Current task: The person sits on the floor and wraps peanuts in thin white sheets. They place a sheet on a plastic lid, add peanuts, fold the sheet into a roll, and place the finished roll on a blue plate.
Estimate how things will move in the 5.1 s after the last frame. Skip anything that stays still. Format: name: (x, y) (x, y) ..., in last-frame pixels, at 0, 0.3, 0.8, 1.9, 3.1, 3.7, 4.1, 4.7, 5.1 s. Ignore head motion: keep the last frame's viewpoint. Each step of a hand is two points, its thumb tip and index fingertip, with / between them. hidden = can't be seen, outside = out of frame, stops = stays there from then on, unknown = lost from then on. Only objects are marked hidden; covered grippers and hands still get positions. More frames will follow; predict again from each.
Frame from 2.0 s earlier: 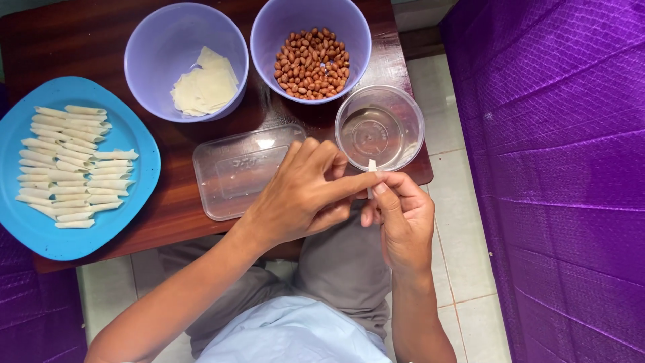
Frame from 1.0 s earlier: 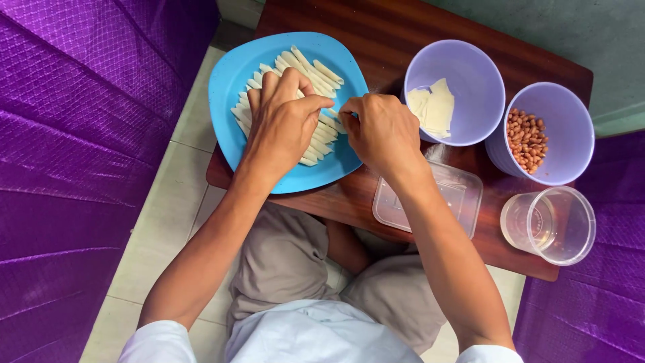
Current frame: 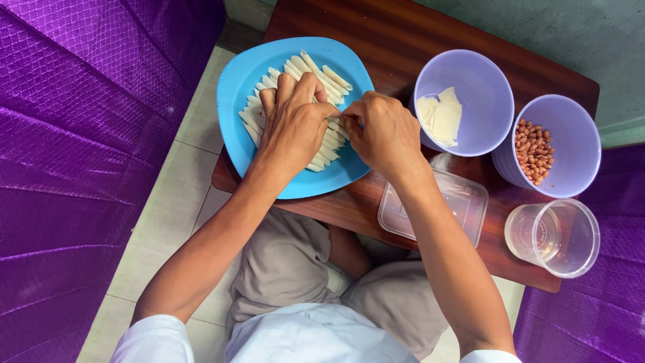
thin white wrapper sheet: hidden hidden (458, 119) (500, 141) (438, 218) (443, 218) (441, 222) (453, 213) (441, 215)
left hand: (323, 119)/(332, 121) (323, 114)/(337, 109) (446, 125)/(445, 128) (489, 144)/(496, 136) (439, 226)/(441, 219) (439, 228)/(442, 220) (439, 218)/(440, 213) (438, 216)/(449, 211) (432, 216)/(437, 207)
right hand: (351, 121)/(348, 120) (364, 135)/(359, 138) (470, 167)/(477, 143) (495, 175)/(502, 161) (450, 223)/(443, 222) (455, 226)/(451, 219) (462, 224)/(460, 208) (478, 217)/(472, 205) (469, 216)/(464, 200)

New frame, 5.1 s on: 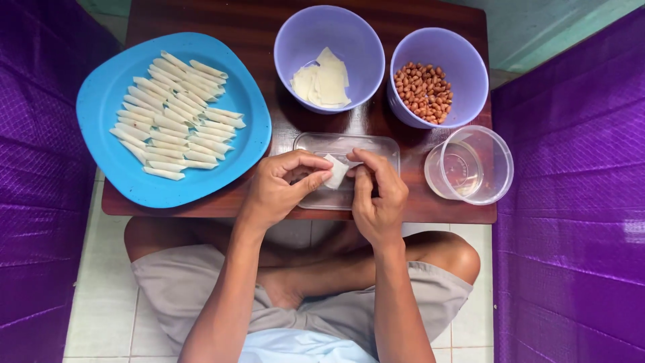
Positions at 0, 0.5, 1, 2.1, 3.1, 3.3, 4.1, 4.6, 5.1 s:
left hand: (328, 175)/(331, 165) (320, 164)/(331, 137) (329, 174)/(328, 160) (335, 176)/(331, 172) (335, 178)/(329, 167) (336, 175)/(333, 168) (385, 120)/(390, 118) (417, 89)/(426, 65) (418, 67)/(425, 61)
right hand: (364, 165)/(352, 151) (352, 175)/(345, 157) (349, 177)/(342, 171) (349, 181)/(346, 178) (363, 179)/(358, 175) (372, 181)/(366, 172) (416, 100)/(408, 87) (459, 76)/(438, 74) (425, 92)/(423, 98)

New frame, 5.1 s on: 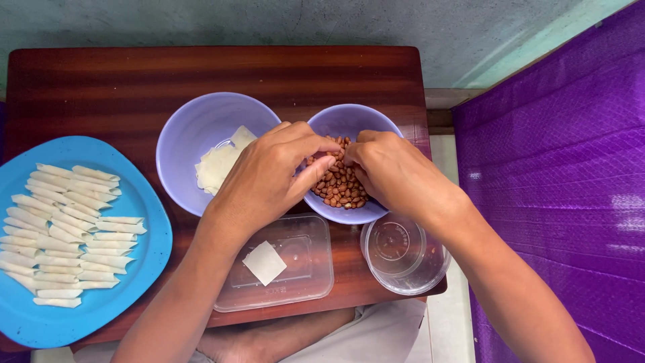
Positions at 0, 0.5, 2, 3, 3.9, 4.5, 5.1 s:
few reddish peanuts: hidden hidden hidden hidden (347, 181) (289, 301) (270, 285)
left hand: (329, 160)/(338, 150) (328, 161)/(336, 154) (327, 185)/(335, 176) (325, 185)/(338, 175) (325, 188)/(335, 176) (272, 261)/(278, 254) (267, 291)/(267, 287)
right hand: (357, 166)/(356, 171) (350, 167)/(341, 164) (348, 172)/(347, 171) (363, 161)/(355, 163) (350, 178)/(341, 172) (301, 298)/(287, 298) (277, 287)/(272, 285)

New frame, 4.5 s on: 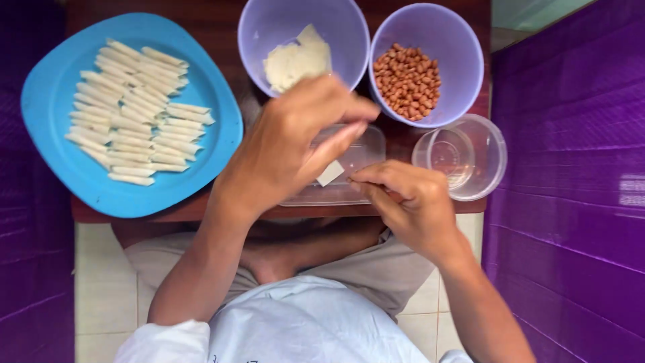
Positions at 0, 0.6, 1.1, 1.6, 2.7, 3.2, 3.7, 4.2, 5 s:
thin white wrapper sheet: (329, 171) (323, 167) (323, 165) (322, 168) (317, 163) stops
few reddish peanuts: (354, 183) (323, 182) hidden hidden hidden hidden hidden hidden hidden
left hand: (361, 126)/(373, 114) (319, 187)/(319, 184) (319, 187)/(320, 182) (320, 186)/(317, 183) (315, 182)/(315, 177) (317, 178)/(317, 175) (316, 176)/(318, 172) stops
right hand: (365, 182)/(354, 179) (330, 184)/(326, 181) (329, 183)/(328, 180) (329, 190)/(325, 186) (328, 176)/(325, 175) (325, 178)/(325, 175) (325, 176)/(325, 175) stops

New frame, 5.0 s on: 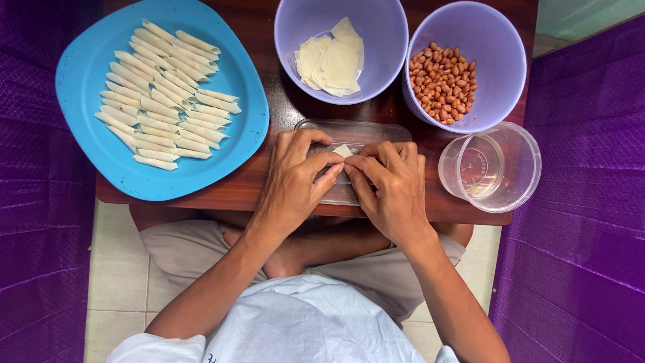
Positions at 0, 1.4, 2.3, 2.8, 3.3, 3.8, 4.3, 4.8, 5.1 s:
thin white wrapper sheet: (343, 153) (332, 158) (350, 177) (351, 176) (352, 179) (352, 181) (353, 188) (350, 207) (343, 218)
left hand: (340, 166)/(340, 164) (321, 152)/(328, 143) (348, 186)/(351, 173) (352, 188)/(350, 177) (352, 187)/(353, 179) (356, 194)/(353, 184) (357, 199)/(349, 188) (361, 228)/(351, 195) (358, 233)/(361, 215)
right hand: (349, 166)/(349, 166) (346, 157)/(346, 159) (354, 178)/(342, 183) (360, 183)/(360, 176) (365, 182)/(357, 176) (356, 185)/(360, 179) (358, 193)/(358, 191) (352, 220)/(348, 208) (343, 226)/(343, 222)

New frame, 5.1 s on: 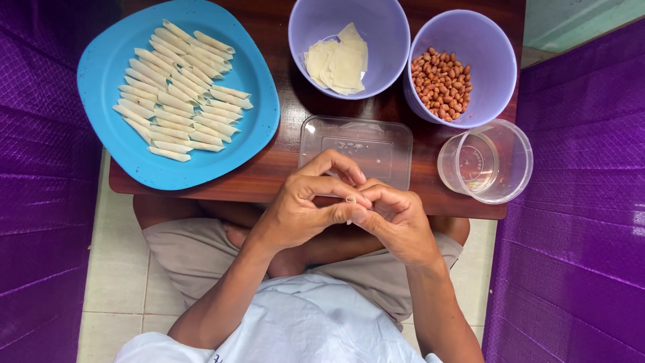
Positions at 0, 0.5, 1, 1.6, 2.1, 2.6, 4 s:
thin white wrapper sheet: (351, 205) (364, 205) (392, 192) (373, 207) (337, 212) (221, 91) hidden
left hand: (366, 216)/(368, 200) (354, 175)/(355, 168) (370, 197)/(374, 194) (377, 182)/(378, 175) (347, 197)/(351, 194) (134, 77)/(146, 72) (186, 82)/(196, 72)
right hand: (350, 215)/(350, 211) (364, 208)/(362, 206) (389, 198)/(382, 194) (375, 211)/(370, 213) (338, 207)/(336, 206) (236, 97)/(247, 104) (326, 60)/(320, 59)

